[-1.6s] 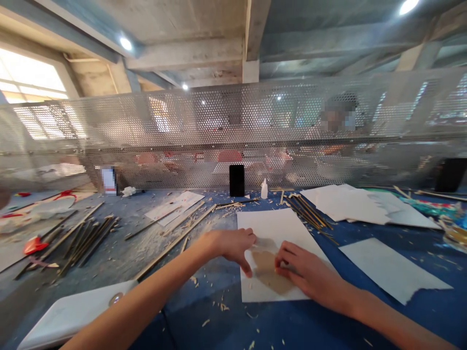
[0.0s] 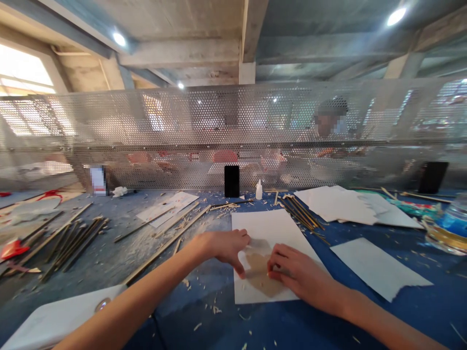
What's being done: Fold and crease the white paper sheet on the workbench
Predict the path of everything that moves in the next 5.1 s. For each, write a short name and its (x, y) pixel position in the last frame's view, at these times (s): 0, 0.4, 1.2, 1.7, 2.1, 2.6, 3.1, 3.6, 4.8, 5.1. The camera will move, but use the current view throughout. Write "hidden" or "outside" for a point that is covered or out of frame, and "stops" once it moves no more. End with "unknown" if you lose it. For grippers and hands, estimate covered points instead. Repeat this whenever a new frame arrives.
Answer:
small thin bamboo piece: (276, 269) (274, 279) (274, 272) (279, 268) (279, 268) (275, 272) (277, 269) stops

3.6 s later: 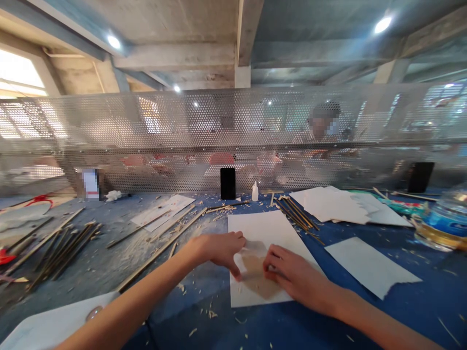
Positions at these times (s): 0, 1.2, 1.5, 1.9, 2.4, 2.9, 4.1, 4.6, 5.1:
small thin bamboo piece: (271, 269) (270, 270) (273, 268) (271, 266) (270, 272) (272, 260) (269, 277) (277, 260) (270, 278)

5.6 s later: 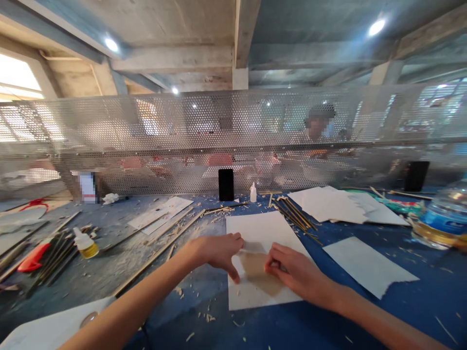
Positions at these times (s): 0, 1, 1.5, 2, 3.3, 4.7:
small thin bamboo piece: (274, 264) (270, 272) (271, 271) (271, 271) (278, 272) (276, 276)

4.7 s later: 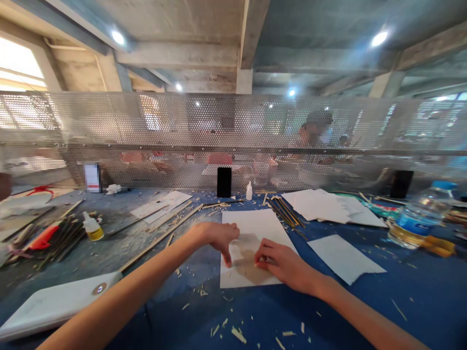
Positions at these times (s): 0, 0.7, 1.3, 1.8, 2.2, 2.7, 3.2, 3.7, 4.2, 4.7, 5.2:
small thin bamboo piece: (262, 261) (260, 262) (265, 252) (266, 253) (266, 251) (261, 262) (267, 250) (262, 262) (268, 250) (265, 261) (267, 251)

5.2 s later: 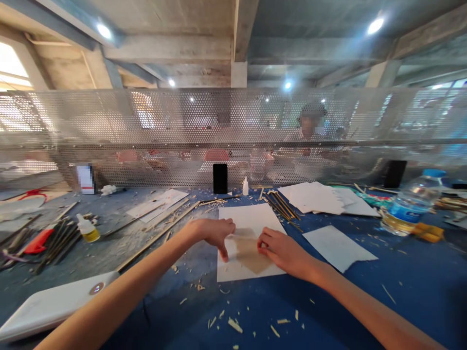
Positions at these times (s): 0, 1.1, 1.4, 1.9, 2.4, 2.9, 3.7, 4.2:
small thin bamboo piece: (263, 245) (265, 245) (263, 246) (258, 259) (260, 249) (265, 244) (263, 245) (265, 248)

